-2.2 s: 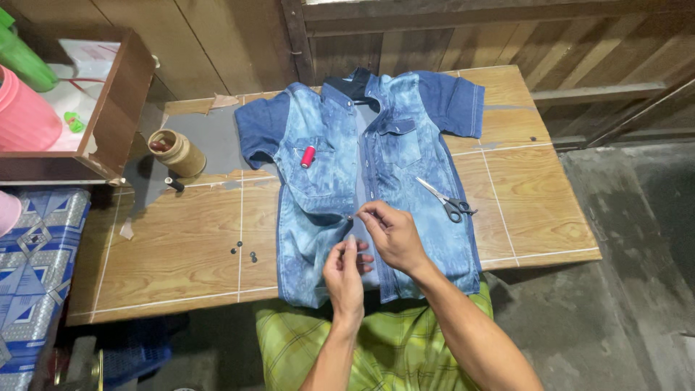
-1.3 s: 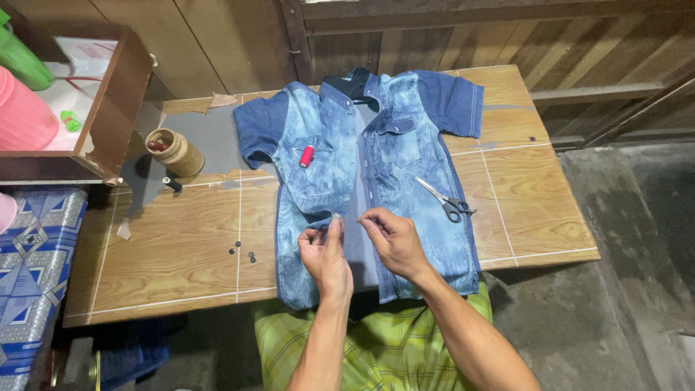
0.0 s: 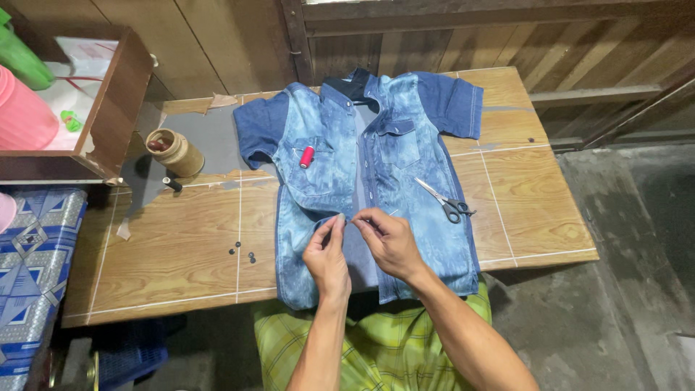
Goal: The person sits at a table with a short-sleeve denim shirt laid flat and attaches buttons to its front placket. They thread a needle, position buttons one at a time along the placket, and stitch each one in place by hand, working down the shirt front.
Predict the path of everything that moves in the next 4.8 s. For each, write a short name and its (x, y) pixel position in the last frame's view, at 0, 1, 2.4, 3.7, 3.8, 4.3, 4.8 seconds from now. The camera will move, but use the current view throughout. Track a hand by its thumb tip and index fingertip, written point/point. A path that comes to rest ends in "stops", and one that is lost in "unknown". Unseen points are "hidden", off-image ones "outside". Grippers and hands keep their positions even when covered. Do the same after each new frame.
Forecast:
strand of red thread: hidden hidden (387, 240) (356, 243) (355, 244) (354, 249) (354, 255)
left hand: (339, 223)/(337, 218) (315, 219)/(309, 215) (326, 227)/(320, 220) (336, 230)/(330, 226) (336, 231)/(331, 226) (339, 231)/(335, 229) (341, 234)/(337, 231)
right hand: (359, 224)/(357, 218) (398, 243)/(398, 251) (395, 214)/(398, 209) (355, 231)/(355, 224) stops

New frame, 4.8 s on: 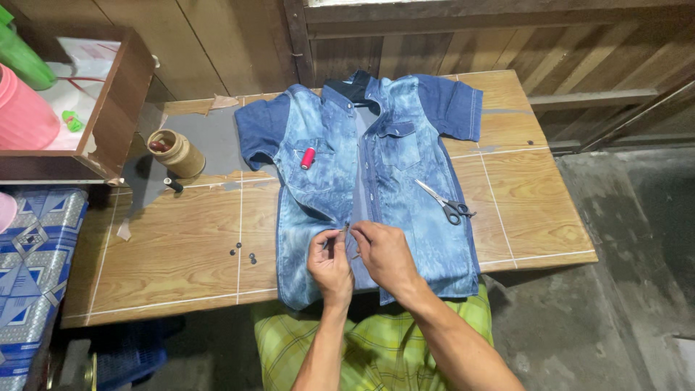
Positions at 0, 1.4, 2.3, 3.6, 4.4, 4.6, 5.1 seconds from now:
left hand: (341, 235)/(337, 233) (340, 231)/(334, 224) (338, 232)/(331, 225) (342, 231)/(335, 226) (340, 233)/(328, 225) stops
right hand: (354, 232)/(354, 229) (358, 228)/(358, 224) (356, 234)/(353, 228) (360, 232)/(356, 227) (347, 227)/(348, 222) (346, 226)/(345, 213) (347, 228)/(348, 220)

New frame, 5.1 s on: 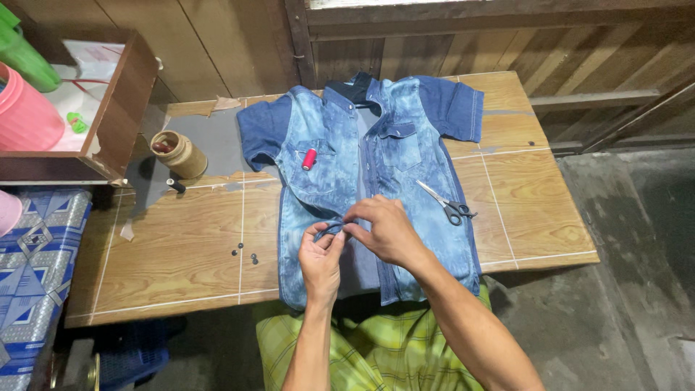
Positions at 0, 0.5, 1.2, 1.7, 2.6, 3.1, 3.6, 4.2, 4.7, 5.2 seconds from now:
small dark button: hidden (346, 225) (346, 232) (345, 236) (323, 230) (328, 225) (340, 222) (337, 220) stops
sewing needle: hidden hidden hidden (358, 182) hidden hidden hidden (402, 222) (402, 222) hidden
strand of red thread: hidden hidden hidden (352, 225) (333, 226) (330, 230) (345, 223) (352, 230) (364, 269) (349, 281)
left hand: (341, 235)/(328, 224) (342, 235)/(340, 224) (338, 229)/(333, 222) (338, 239)/(340, 232) (314, 229)/(316, 218) (318, 226)/(318, 217) (333, 225)/(330, 217) (328, 225)/(326, 218) (322, 223)/(319, 217) (324, 222)/(323, 213)
right hand: (349, 228)/(349, 220) (351, 207)/(352, 207) (344, 224)/(343, 217) (381, 173)/(376, 176) (428, 185)/(432, 182) (411, 215)/(411, 212) (357, 236)/(360, 235) (366, 245)/(362, 243) (384, 281)/(380, 284) (369, 228)/(369, 224)

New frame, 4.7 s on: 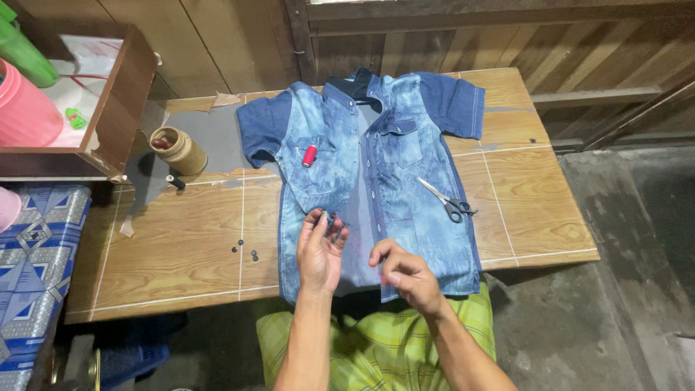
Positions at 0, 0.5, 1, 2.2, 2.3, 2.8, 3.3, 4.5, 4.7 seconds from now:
strand of red thread: (364, 266) (349, 278) (343, 217) (338, 216) (338, 217) (341, 219) (346, 223) (351, 243) (346, 219)
left hand: (322, 220)/(319, 214) (324, 219)/(323, 210) (325, 217)/(327, 208) (323, 212)/(325, 203) (323, 212)/(324, 202) (328, 212)/(328, 203) (326, 212)/(325, 203) (326, 212)/(320, 207) (324, 211)/(320, 206)
right hand: (383, 278)/(380, 281) (369, 225)/(369, 222) (361, 213)/(357, 214) (457, 166)/(451, 168) (459, 167)/(452, 169) (392, 202)/(400, 192) (356, 228)/(353, 229) (357, 253)/(357, 254) (363, 224)/(362, 222)

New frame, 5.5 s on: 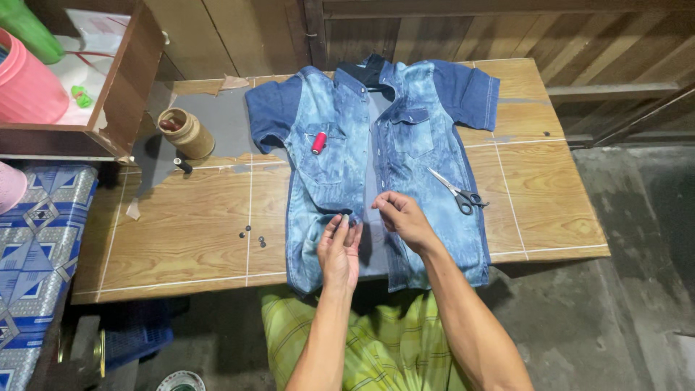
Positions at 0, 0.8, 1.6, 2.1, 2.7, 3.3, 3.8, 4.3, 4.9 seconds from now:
small dark button: hidden hidden (357, 220) (358, 219) (356, 217) (351, 216) (348, 214) stops
strand of red thread: (362, 215) (362, 219) (362, 223) (361, 225) (367, 224) (359, 233) (352, 220) (350, 226) (363, 225)
right hand: (378, 202)/(374, 208) (373, 218)/(383, 209) (365, 225)/(369, 227) (365, 234)/(376, 221) (379, 222)/(380, 221) (380, 265)/(372, 256) (390, 239)/(385, 230) (387, 274)/(382, 276) (417, 235)/(410, 241)

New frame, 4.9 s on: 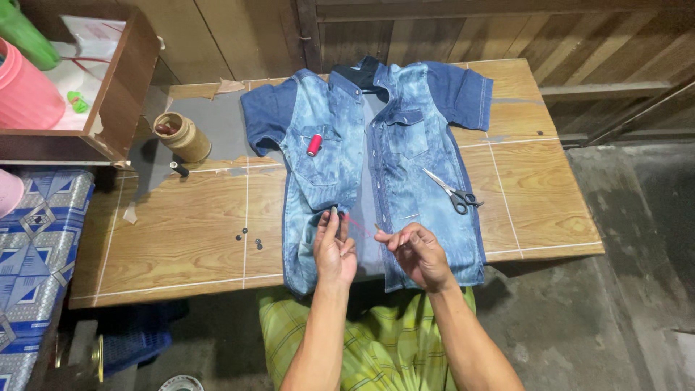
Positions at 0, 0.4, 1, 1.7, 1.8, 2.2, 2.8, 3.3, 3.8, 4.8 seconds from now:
small dark button: (341, 214) (342, 216) (342, 214) (359, 221) (360, 222) (362, 221) (360, 221) (360, 221) hidden hidden
left hand: (332, 218)/(327, 214) (335, 218)/(327, 214) (334, 217)/(327, 212) (351, 223)/(347, 220) (353, 225)/(349, 221) (355, 225)/(350, 221) (354, 226)/(352, 219) (358, 227)/(356, 218) (351, 224)/(347, 215) (351, 224)/(347, 215)
right hand: (413, 236)/(406, 241) (411, 227)/(402, 232) (390, 236)/(386, 229) (375, 222)/(375, 208) (369, 225)/(367, 214) (373, 216)/(372, 216) (371, 217)/(371, 216) (374, 212)/(373, 209) (363, 234)/(364, 218) (366, 220)/(366, 216)

